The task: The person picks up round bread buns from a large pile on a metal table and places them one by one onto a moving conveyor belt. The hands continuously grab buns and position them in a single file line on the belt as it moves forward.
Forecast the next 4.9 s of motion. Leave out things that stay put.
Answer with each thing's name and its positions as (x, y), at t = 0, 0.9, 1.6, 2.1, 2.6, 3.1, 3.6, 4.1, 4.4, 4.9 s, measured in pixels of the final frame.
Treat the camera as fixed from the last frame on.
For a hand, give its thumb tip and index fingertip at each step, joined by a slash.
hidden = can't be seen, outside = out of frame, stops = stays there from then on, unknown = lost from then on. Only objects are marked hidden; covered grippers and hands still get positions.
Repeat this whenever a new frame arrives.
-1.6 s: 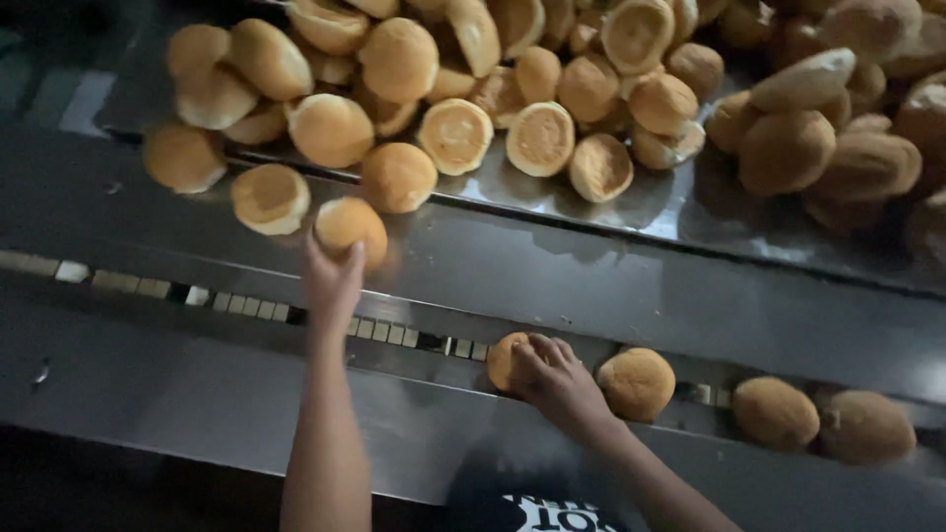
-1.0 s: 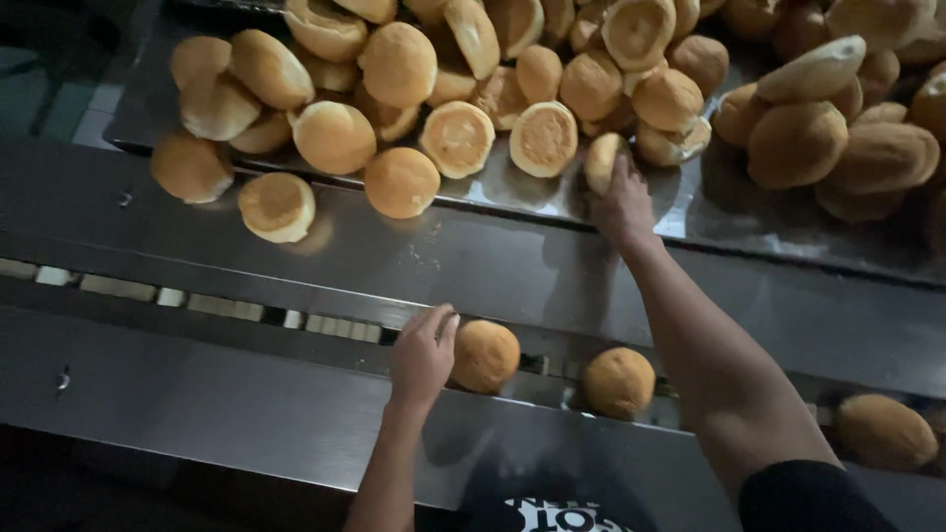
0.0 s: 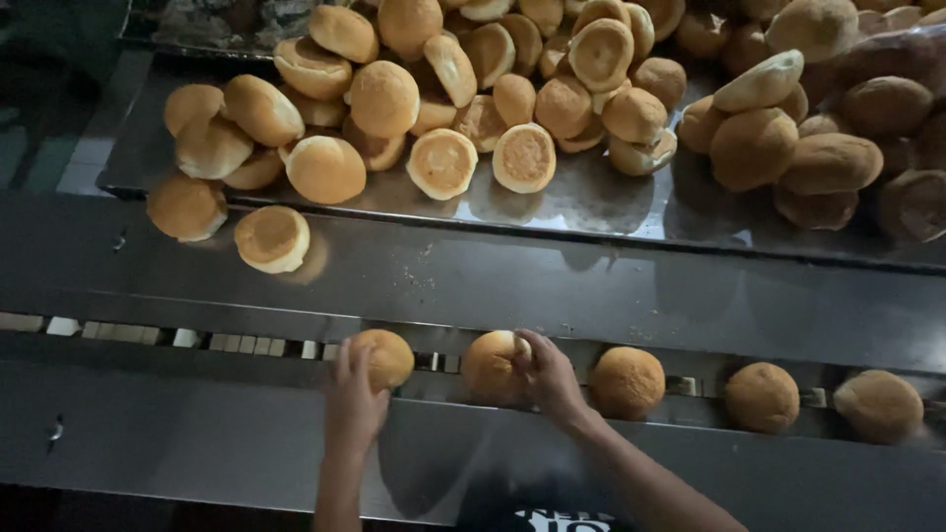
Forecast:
round golden bun: (497, 366) outside outside outside outside outside hidden hidden hidden hidden
round golden bun: (381, 359) outside outside outside outside outside outside hidden hidden hidden
round golden bun: hidden hidden (552, 268) (505, 395) (718, 447) stops
large golden bun: (758, 81) (708, 58) (604, 219) (701, 424) (760, 424) (863, 449) (863, 449) (863, 449) (863, 449) hidden
round golden bun: hidden hidden (550, 318) (550, 318) (576, 321) (522, 369) (428, 389) (484, 425) stops
round golden bun: hidden hidden (684, 463) (684, 463) (684, 463) (698, 474) (583, 409) (591, 434) stops
round golden bun: hidden hidden (469, 237) (446, 275) (446, 275) (446, 275) (446, 275) (439, 273) (384, 313) (281, 374)
dark brown bun: hidden hidden (547, 251) (558, 243) (558, 243) (558, 243) (558, 243) (558, 243) (534, 254) (406, 387)
left hand: (387, 387)/(371, 342) (490, 201)/(464, 146) (505, 317)/(486, 261) (433, 357)/(393, 350) (565, 355)/(546, 303) (479, 381)/(439, 341) (422, 381)/(400, 364) (463, 295)/(446, 251) (369, 299)/(342, 295) (287, 344)/(283, 336)
right hand: (515, 359)/(513, 336) (721, 102)/(728, 108) (618, 208)/(630, 200) (657, 381)/(652, 353) (689, 381)/(708, 358) (678, 471)/(681, 433) (552, 427)/(543, 409) (553, 318)/(557, 287) (518, 290)/(533, 230) (428, 402)/(430, 343)

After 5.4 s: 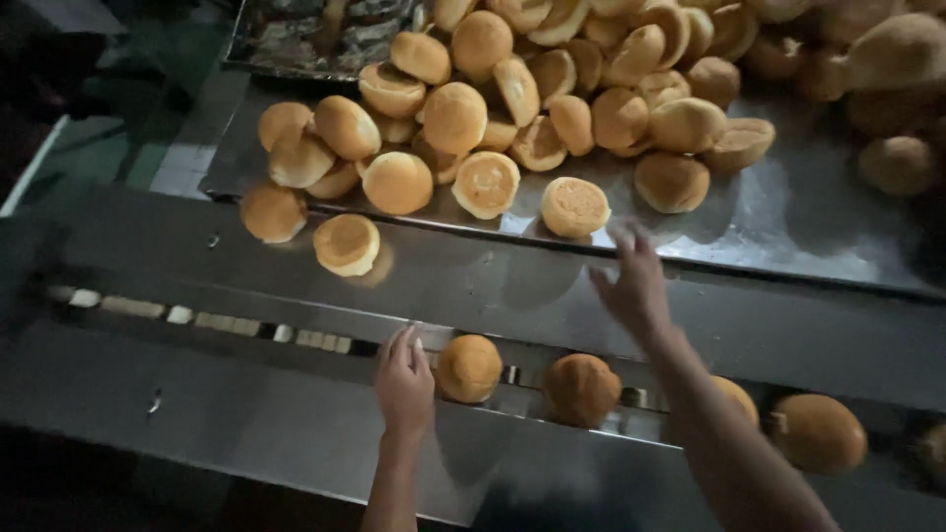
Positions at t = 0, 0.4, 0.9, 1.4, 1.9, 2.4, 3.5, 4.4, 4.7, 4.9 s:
round golden bun: (575, 207) (549, 218) (467, 358) (529, 376) (593, 384) (677, 395) hidden hidden hidden hidden
round golden bun: (346, 244) (346, 244) (332, 236) (412, 353) (471, 352) (471, 352) (471, 352) hidden hidden hidden
round golden bun: (486, 183) (486, 183) (486, 183) (486, 183) (482, 178) (446, 352) (733, 385) stops
round golden bun: (398, 183) (398, 183) (398, 183) (398, 183) (396, 172) (408, 223) (588, 360) stops
round golden bun: hidden hidden hidden hidden hidden hidden hidden (579, 107) (587, 154) (513, 280)
round golden bun: hidden hidden hidden hidden hidden hidden hidden (460, 170) (440, 212) (404, 248)
left hand: (416, 339)/(412, 326) (394, 301)/(360, 274) (349, 256)/(321, 229) (392, 349)/(384, 323) (416, 208)/(394, 157) (403, 232)/(387, 204) (394, 274)/(377, 240) (474, 205)/(469, 166) (424, 219)/(419, 191) (384, 250)/(371, 228)
right hand: (586, 268)/(607, 230) (544, 248)/(562, 214) (472, 343)/(475, 335) (534, 372)/(543, 355) (470, 210)/(479, 165) (465, 347)/(456, 331) (509, 214)/(519, 183) (579, 196)/(584, 168) (633, 243)/(651, 211) (558, 367)/(567, 320)

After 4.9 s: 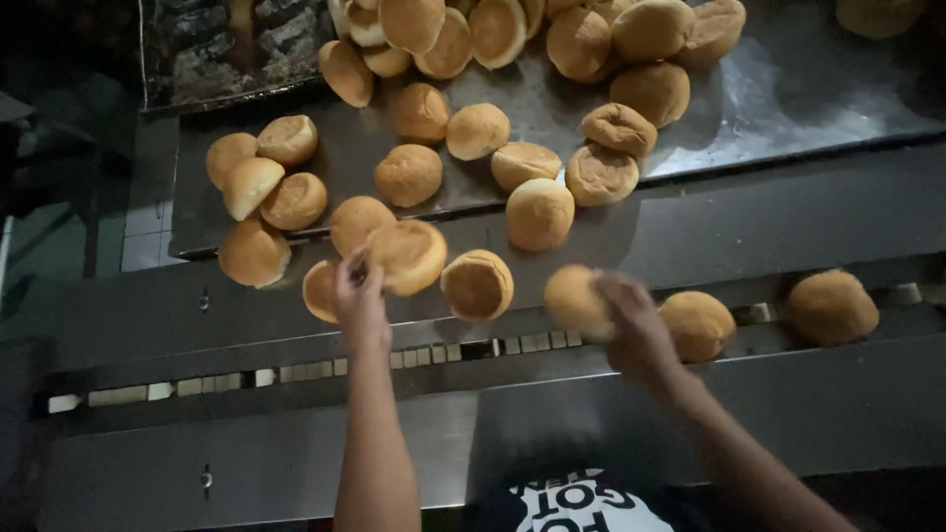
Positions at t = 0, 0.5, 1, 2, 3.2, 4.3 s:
round golden bun: (579, 300) (709, 450) (709, 450) (709, 450) hidden hidden
round golden bun: (404, 257) (499, 348) (585, 344) (585, 344) hidden hidden
round golden bun: (477, 284) (477, 284) (487, 268) (611, 346) (611, 346) hidden
round golden bun: (327, 291) (327, 291) (327, 291) (484, 356) (641, 337) (641, 337)
round golden bun: (540, 214) (540, 214) (540, 214) (537, 222) (531, 343) (531, 343)
round golden bun: (361, 226) (361, 226) (361, 226) (361, 226) (376, 279) (431, 373)
round golden bun: (602, 173) (602, 173) (602, 173) (602, 173) (590, 214) (747, 330)
left hand: (385, 267)/(364, 248) (526, 393)/(541, 381) (429, 356)/(414, 334) (446, 353)/(446, 348) (389, 302)/(351, 277) (417, 320)/(389, 297)
right hand: (598, 329)/(595, 280) (558, 331)/(543, 300) (498, 298)/(493, 272) (542, 239)/(556, 195) (578, 244)/(599, 190) (576, 215)/(590, 179)

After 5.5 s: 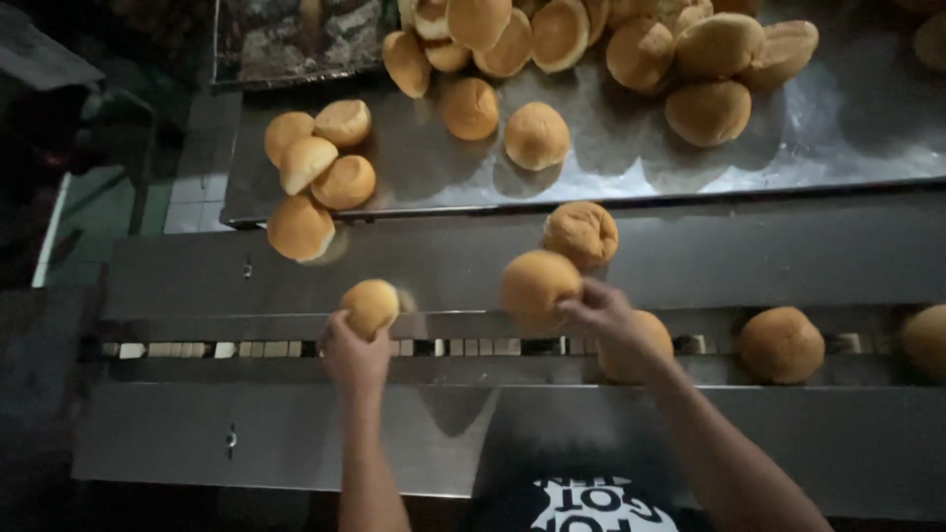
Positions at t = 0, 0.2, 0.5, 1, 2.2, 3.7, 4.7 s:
round golden bun: (370, 307) (399, 353) (475, 347) (536, 345) (536, 345) (536, 345) hidden
round golden bun: (540, 287) (519, 344) (560, 350) (637, 342) (637, 342) hidden hidden
round golden bun: (579, 233) (579, 233) (579, 233) (557, 240) (573, 344) (573, 344) hidden
round golden bun: (300, 229) (300, 229) (300, 229) (299, 228) (457, 343) outside outside
round golden bun: (307, 163) (307, 163) (307, 163) (307, 163) (307, 163) (416, 324) outside
round golden bun: (537, 136) (537, 136) (537, 136) (537, 136) (537, 136) (525, 331) (859, 151)
left hand: (383, 330)/(350, 314) (401, 376)/(379, 352) (486, 373)/(466, 340) (349, 251)/(303, 238) (469, 378)/(462, 331) (390, 329)/(388, 315) (497, 170)/(471, 133)
right hand: (556, 304)/(557, 298) (539, 341)/(544, 335) (583, 321)/(592, 311) (554, 273)/(563, 231) (592, 303)/(600, 265) (552, 373)/(526, 351) (704, 81)/(718, 60)

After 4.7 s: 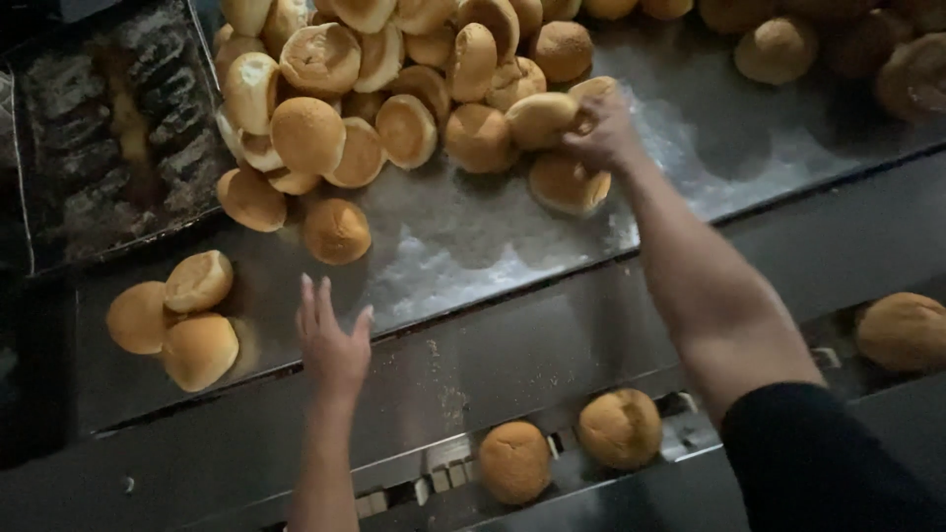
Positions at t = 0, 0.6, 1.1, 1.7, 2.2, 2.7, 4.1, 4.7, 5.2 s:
round golden bun: (336, 231) (312, 308) (410, 483) outside stops
round golden bun: (594, 103) (438, 284) outside outside outside outside hidden hidden hidden
round golden bun: (569, 182) (569, 182) (569, 182) (466, 363) (422, 475) outside stops
round golden bun: hidden (437, 295) (437, 295) (437, 295) (437, 295) (429, 305) outside stops
round golden bun: hidden hidden hidden hidden hidden hidden hidden (559, 193) (915, 267)
round golden bun: hidden hidden hidden hidden hidden hidden hidden (557, 293) (655, 367)
round golden bun: hidden hidden hidden hidden hidden hidden hidden (444, 213) (530, 270)
round golden bun: hidden hidden hidden hidden hidden hidden hidden (512, 257) (604, 276)
round golden bun: hidden hidden hidden hidden hidden hidden hidden (503, 196) (553, 220)
left hand: (367, 311)/(326, 281) (330, 331)/(289, 314) outside/(397, 496) (502, 427)/(467, 379) (447, 482)/(417, 442) (448, 514)/(421, 481) (210, 222)/(183, 219) (493, 245)/(481, 230) (596, 363)/(577, 325)
right hand: (558, 144)/(565, 121) (478, 277)/(485, 256) (588, 433)/(569, 411) (644, 434)/(654, 403) (591, 385)/(589, 349) (443, 314)/(441, 275) (486, 118)/(514, 68) (531, 175)/(535, 152) (713, 304)/(709, 280)

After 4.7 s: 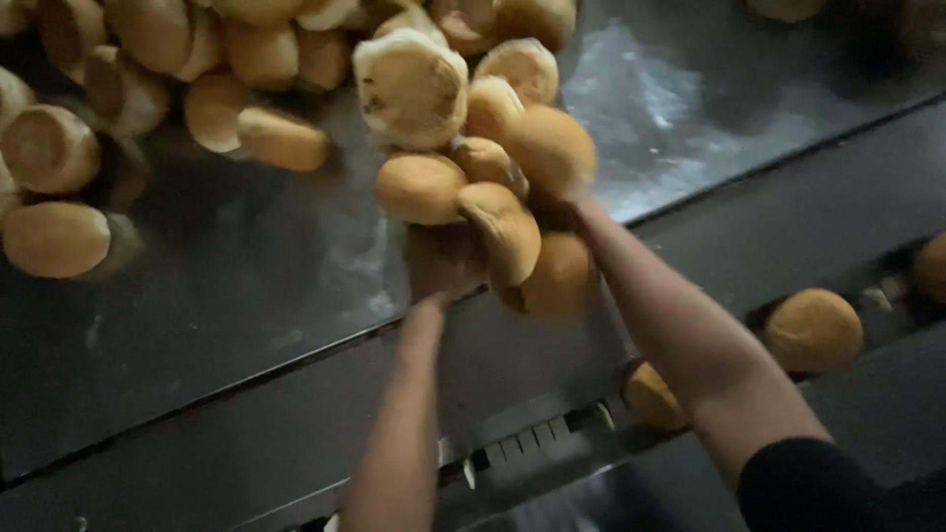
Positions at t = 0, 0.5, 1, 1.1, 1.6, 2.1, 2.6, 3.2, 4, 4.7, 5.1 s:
round golden bun: (548, 152) (941, 227) (941, 227) (941, 227) (941, 227) outside (868, 381) outside stops
round golden bun: (557, 275) (674, 357) (870, 420) (921, 462) outside outside outside outside outside outside hidden
round golden bun: hidden (643, 322) (700, 360) (721, 378) (768, 516) outside stops
round golden bun: hidden (542, 311) (541, 316) (541, 316) (541, 316) (558, 334) (558, 346) (660, 403) hidden hidden hidden
round golden bun: (421, 188) (527, 251) (527, 251) (527, 251) (527, 251) (527, 251) (527, 251) (527, 251) (521, 317) (644, 430) (700, 400)
round golden bun: (501, 232) (608, 251) (608, 251) (608, 251) (608, 251) (608, 251) (608, 251) (608, 251) (645, 366) (725, 372) (773, 362)
round golden bun: (491, 164) (552, 192) stops
left hand: (482, 225)/(466, 206) (609, 358)/(587, 316) (645, 382)/(647, 326) (653, 375)/(645, 335) (675, 420)/(627, 389) (681, 387)/(652, 365) (623, 384)/(590, 354) (737, 438)/(687, 395) (510, 307)/(479, 290) (633, 440)/(602, 414) (658, 246)/(621, 197)
right hand: (518, 133)/(522, 105) (727, 276)/(721, 250) (762, 400)/(787, 334) (793, 417)/(807, 349) (790, 401)/(822, 347) (917, 269)/outside (791, 368)/(791, 317) (744, 323)/(740, 276) (700, 389)/(689, 384) (777, 396)/(764, 393) (773, 341)/(765, 330)

